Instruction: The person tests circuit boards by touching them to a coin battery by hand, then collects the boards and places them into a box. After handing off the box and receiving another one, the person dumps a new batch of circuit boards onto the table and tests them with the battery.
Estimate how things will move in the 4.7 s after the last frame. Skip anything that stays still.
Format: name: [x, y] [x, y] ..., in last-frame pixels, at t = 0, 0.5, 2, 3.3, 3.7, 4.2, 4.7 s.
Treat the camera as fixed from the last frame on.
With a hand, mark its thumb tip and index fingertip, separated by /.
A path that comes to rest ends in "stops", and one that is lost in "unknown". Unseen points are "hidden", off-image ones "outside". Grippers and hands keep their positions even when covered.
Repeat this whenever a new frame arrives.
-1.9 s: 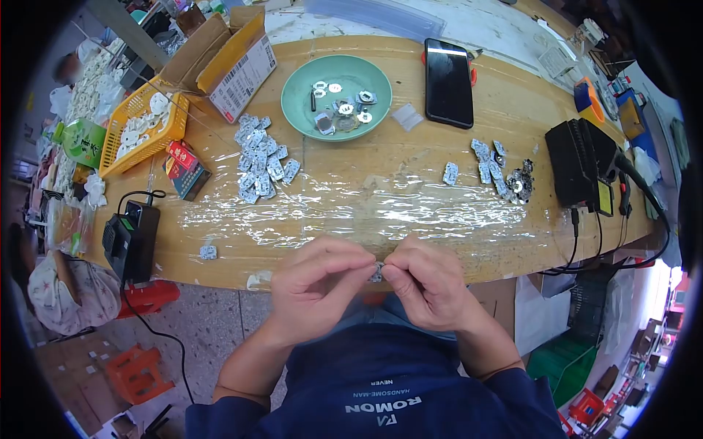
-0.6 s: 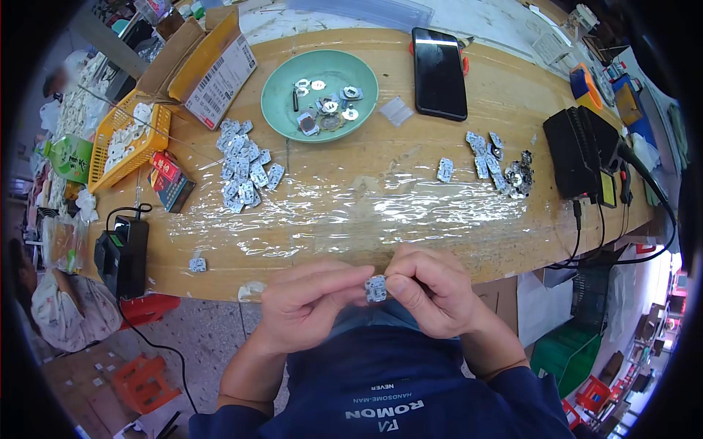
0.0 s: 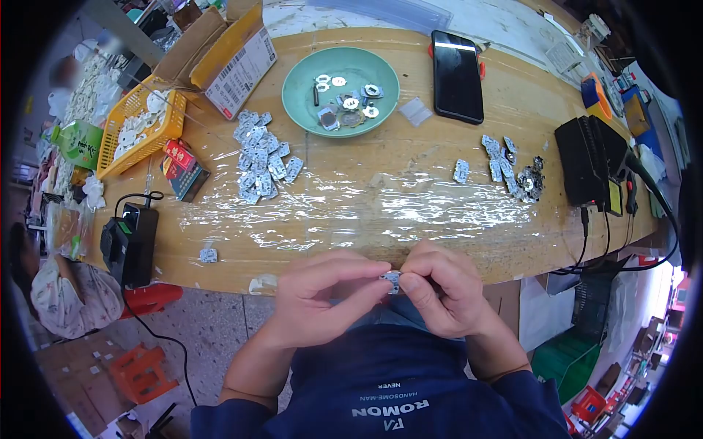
coin battery: hidden [408, 266] hidden hidden [400, 274] [399, 268] [392, 268]
small white circuit board: [391, 281] [260, 188] hidden hidden hidden hidden hidden
small white circuit board: [208, 256] hidden [389, 273] [392, 289] [383, 276] [249, 166] hidden
left hand: [380, 287]/[388, 266] [252, 202]/[256, 182] [374, 274]/[386, 258] [382, 292]/[388, 275] [381, 284]/[390, 266] [236, 183]/[240, 162] [306, 163]/[276, 112]
right hand: [407, 278]/[407, 277] [420, 266]/[416, 269] [399, 272]/[402, 271] [405, 284]/[407, 283] [408, 277]/[410, 276] stops

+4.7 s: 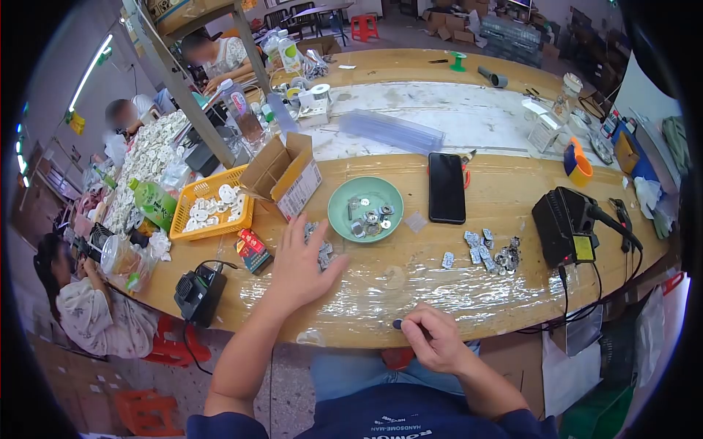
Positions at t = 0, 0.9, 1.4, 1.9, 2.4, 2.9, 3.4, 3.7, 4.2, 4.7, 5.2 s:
coin battery: [398, 324] [397, 324] hidden hidden hidden hidden [528, 293] stops
large pile of circuit boards: [320, 248] [304, 294] [304, 286] [301, 290] stops
small bunch of circuit boards: [480, 248] [480, 248] [480, 248] [480, 248] [480, 248] [480, 248] [480, 248] [480, 248] [482, 248] [496, 220] [478, 239]
left hand: [344, 257]/[326, 223] [323, 295]/[323, 276] [323, 297]/[316, 271] [317, 293]/[316, 278] [318, 296]/[312, 270] stops
right hand: [408, 324]/[410, 326] [407, 327]/[408, 325] [454, 303]/[456, 302] [535, 295]/[537, 298] [497, 291]/[503, 288] [491, 232]/[498, 229] [490, 242]/[491, 232] [497, 229]/[498, 217] [490, 264]/[491, 253] [501, 229]/[503, 220] [473, 243]/[477, 234]

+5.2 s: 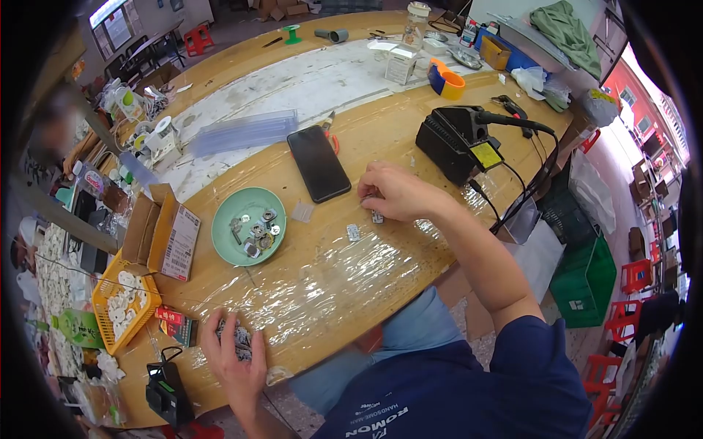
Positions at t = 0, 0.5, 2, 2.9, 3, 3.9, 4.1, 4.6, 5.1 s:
small bunch of circuit boards: [372, 198] [376, 168] [380, 173] [380, 171] [380, 172] [377, 172] [378, 169] [373, 172] [386, 156]
small white circuit board: [354, 233] [354, 233] [389, 179] hidden hidden hidden hidden hidden hidden
right hand: [370, 204]/[369, 194] [379, 203]/[380, 189] [393, 188]/[395, 168] [390, 167]/[389, 149] [389, 170]/[387, 149] [381, 161]/[380, 153] [382, 158]/[382, 151] [372, 175]/[374, 165] [387, 149]/[388, 146]

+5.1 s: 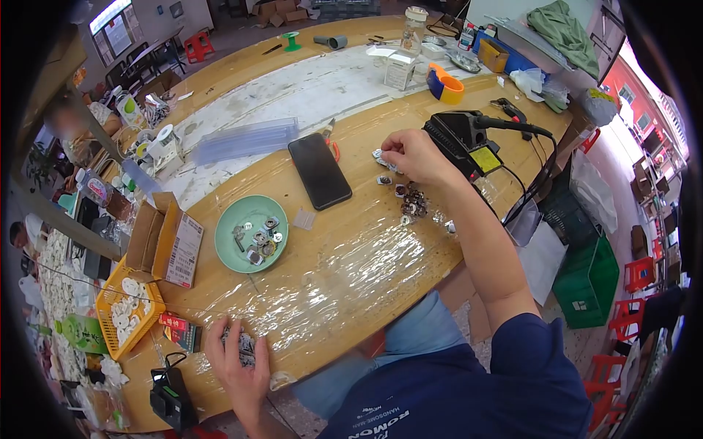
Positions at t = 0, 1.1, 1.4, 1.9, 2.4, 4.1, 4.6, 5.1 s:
small bunch of circuit boards: [386, 162] [374, 175] [380, 167] [380, 167] [380, 167] [372, 178] [378, 170] [378, 170]
right hand: [387, 156]/[388, 152] [379, 171]/[375, 165] [404, 156]/[401, 149] [389, 196]/[386, 188] [405, 150]/[390, 142] [367, 207]/[367, 160] [362, 141]/[381, 148] [402, 181]/[413, 180]

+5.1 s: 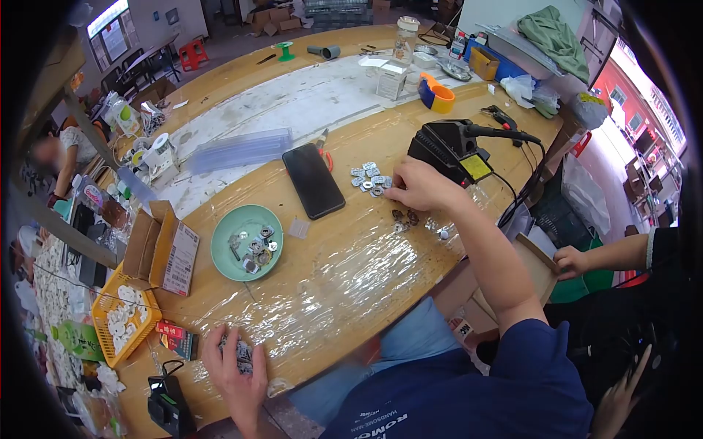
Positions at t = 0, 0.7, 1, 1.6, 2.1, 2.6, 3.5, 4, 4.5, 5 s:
large pile of circuit boards: [240, 356] [240, 356] [240, 356] [241, 356] [241, 358] [243, 359] [240, 361] [184, 369] [179, 375] [205, 372]
small bunch of circuit boards: [370, 180] [360, 178] [360, 174] [362, 165] [376, 154] [350, 167] [349, 163] [361, 169] stops
right hand: [394, 190]/[405, 189] [356, 186]/[362, 163] [353, 179]/[364, 170] [355, 171]/[369, 166] [375, 126]/[372, 143] [347, 163]/[358, 162] [357, 171]/[351, 152] [304, 321]/[288, 316] [261, 378]/[253, 368] [302, 321]/[301, 322]

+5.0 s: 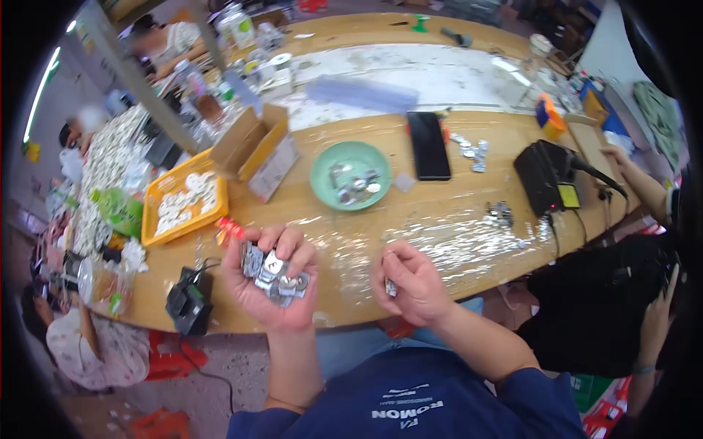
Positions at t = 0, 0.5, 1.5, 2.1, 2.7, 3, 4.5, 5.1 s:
large pile of circuit boards: [274, 273] [374, 247] [384, 241] [453, 249] [482, 251] [499, 251] [506, 252] [429, 241]
left hand: [230, 241]/[246, 233] [398, 221]/[398, 220] [458, 251]/[417, 179] [352, 288]/[351, 277] [357, 287]/[358, 285] stops
right hand: [386, 262]/[383, 263] [424, 228]/[400, 225] [416, 215]/[391, 206] [485, 226]/[467, 212] [513, 233]/[495, 217] [531, 236]/[516, 219] [536, 238]/[523, 221] [481, 203]/[441, 202]

